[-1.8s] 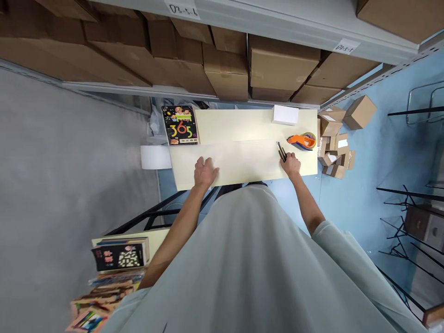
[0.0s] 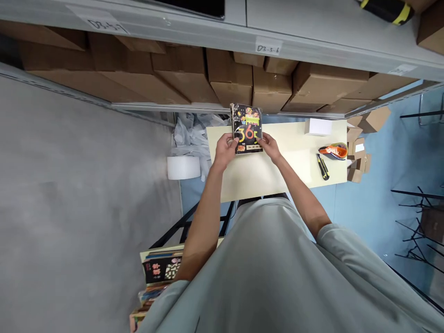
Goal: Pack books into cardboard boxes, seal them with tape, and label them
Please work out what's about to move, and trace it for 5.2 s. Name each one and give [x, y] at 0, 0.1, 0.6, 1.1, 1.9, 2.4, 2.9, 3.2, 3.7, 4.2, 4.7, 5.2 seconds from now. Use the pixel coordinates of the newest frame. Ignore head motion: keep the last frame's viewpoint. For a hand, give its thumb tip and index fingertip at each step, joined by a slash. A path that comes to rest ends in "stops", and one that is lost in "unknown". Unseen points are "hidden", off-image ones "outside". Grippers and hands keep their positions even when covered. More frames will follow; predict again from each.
black 365 book: [247, 129] [257, 135] [293, 168] [295, 165] [295, 165] [294, 164] [296, 165] [296, 165] [282, 166] [274, 169] [274, 169] [282, 168]
white foam wrapping sheet: [267, 175] [267, 175] [267, 175] [267, 175] [267, 175] [267, 175] [271, 174] [272, 174] [259, 173] [259, 168] [257, 167] [268, 166]
left hand: [239, 137]/[236, 137] [249, 145]/[247, 143] [286, 176]/[283, 177] [290, 173]/[288, 176] [287, 175]/[287, 171] [287, 176]/[285, 168] [286, 177]/[288, 167] [287, 178]/[288, 168] [283, 173]/[279, 172] [266, 175]/[266, 172] [263, 175]/[264, 173] [272, 176]/[272, 170]
right hand: [255, 137]/[257, 134] [269, 142]/[269, 137] [306, 170]/[303, 170] unknown

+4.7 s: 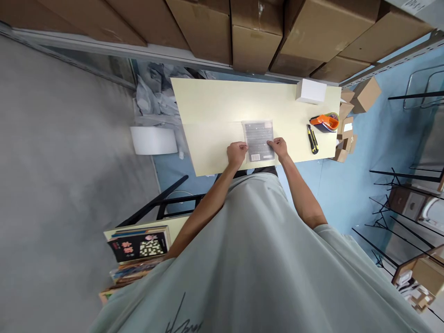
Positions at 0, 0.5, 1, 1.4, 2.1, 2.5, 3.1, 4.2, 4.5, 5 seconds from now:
black 365 book: [259, 142] [271, 138] [281, 138] [264, 132] [254, 141] [256, 140] [292, 139] [262, 144] stops
white foam wrapping sheet: [239, 137] [252, 135] [263, 135] [253, 135] [248, 143] [246, 142] [277, 141] [254, 142] stops
left hand: [246, 147]/[248, 146] [256, 148]/[257, 142] [267, 148]/[268, 142] [254, 148]/[255, 146] [240, 148]/[240, 145] [240, 147]/[239, 145] [271, 147]/[268, 144] [248, 145]/[248, 144] [244, 149]/[244, 145] [245, 150]/[244, 147]
right hand: [266, 140]/[273, 142] [273, 141]/[279, 142] [280, 143]/[286, 143] [255, 144]/[259, 140] [262, 144]/[267, 141] [257, 144]/[265, 144] [291, 144]/[296, 144] [256, 152]/[257, 146] [267, 148]/[270, 145] [262, 144]/[268, 145]

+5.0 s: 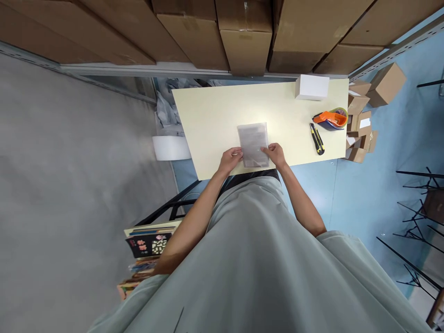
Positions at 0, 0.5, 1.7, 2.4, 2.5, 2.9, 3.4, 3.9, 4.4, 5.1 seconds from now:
black 365 book: [253, 145] [285, 142] [261, 144] stops
white foam wrapping sheet: [252, 145] [281, 143] [259, 145] [258, 146] [253, 146] [262, 137] [262, 138] [262, 139] [262, 140] [260, 143]
black and yellow utility knife: [317, 139] [317, 139] [317, 139] [276, 135] [261, 135] [248, 135] [243, 134] [242, 135] [242, 136] [245, 157]
left hand: [243, 153]/[243, 150] [272, 153]/[271, 146] [250, 146]/[250, 144] [247, 146]/[247, 144] [242, 142]/[243, 140] [235, 130]/[235, 128] stops
right hand: [260, 146]/[268, 146] [293, 144]/[297, 144] [281, 141]/[284, 137] [274, 143]/[278, 136] [261, 143]/[264, 135] [249, 143]/[252, 135] [246, 143]/[247, 136] [248, 143]/[246, 135] [248, 144]/[246, 136] [251, 165]/[247, 158]

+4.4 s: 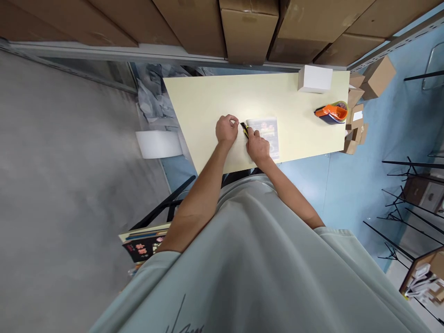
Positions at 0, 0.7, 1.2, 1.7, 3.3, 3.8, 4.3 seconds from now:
black 365 book: [264, 139] [264, 139] [264, 139] [264, 139] [286, 134] stops
white foam wrapping sheet: [264, 134] [261, 138] [262, 139] [262, 139] [281, 134] stops
black and yellow utility knife: [246, 131] [248, 153] [256, 173] [303, 144] [311, 136] stops
left hand: [235, 123]/[237, 123] [235, 122]/[236, 123] [238, 120]/[236, 122] [242, 147]/[240, 140] [270, 142]/[267, 139] [269, 139]/[269, 141] [276, 144]/[272, 140]
right hand: [252, 139]/[248, 130] [255, 161]/[250, 153] [263, 179]/[258, 175] [303, 152]/[306, 147] [294, 139]/[292, 136] stops

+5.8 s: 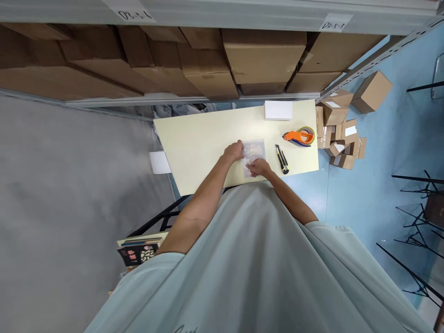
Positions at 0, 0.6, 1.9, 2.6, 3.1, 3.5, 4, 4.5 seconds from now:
black 365 book: [255, 156] [255, 155] [236, 193] [251, 157] [220, 152] [168, 140] [162, 143] [173, 144]
white foam wrapping sheet: [255, 156] [255, 155] [236, 193] [251, 157] [220, 152] [168, 140] [160, 144] [172, 145]
left hand: [241, 159]/[242, 147] [247, 167]/[247, 156] [190, 238]/[193, 234] [240, 162]/[240, 164] [207, 157]/[205, 158] unknown
right hand: [246, 166]/[252, 174] [245, 165]/[251, 173] [216, 207]/[226, 201] [260, 160]/[266, 157] [231, 156]/[239, 153] [185, 143]/[185, 138] [172, 159]/[178, 153] [166, 225]/[171, 214]

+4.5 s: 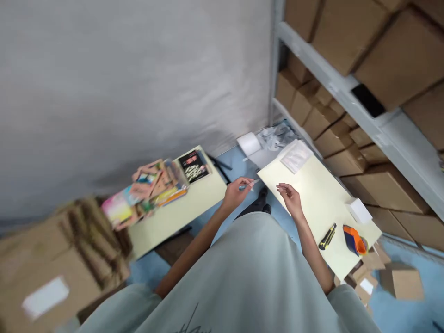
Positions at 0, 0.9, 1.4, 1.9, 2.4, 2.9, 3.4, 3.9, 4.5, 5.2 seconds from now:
brown cardboard box with white label: [45, 273] [45, 273] [52, 283] [43, 291] [54, 269] [248, 216] [300, 198] [306, 195] [317, 207] [320, 205]
left hand: [253, 184]/[250, 186] [64, 320]/[77, 310] [56, 317]/[57, 309] [51, 318]/[63, 305] outside [219, 219]/[214, 186] [305, 187]/[294, 165] [296, 185]/[297, 169] [302, 183]/[309, 177] [317, 194]/[324, 181]
right hand: [280, 189]/[279, 186] [80, 306]/[96, 292] [73, 293]/[76, 288] [45, 305]/[50, 307] [28, 322]/[48, 314] [263, 278]/[261, 266] [330, 236]/[322, 229] [328, 220]/[330, 217] [350, 234]/[343, 245] [358, 217]/[356, 214]

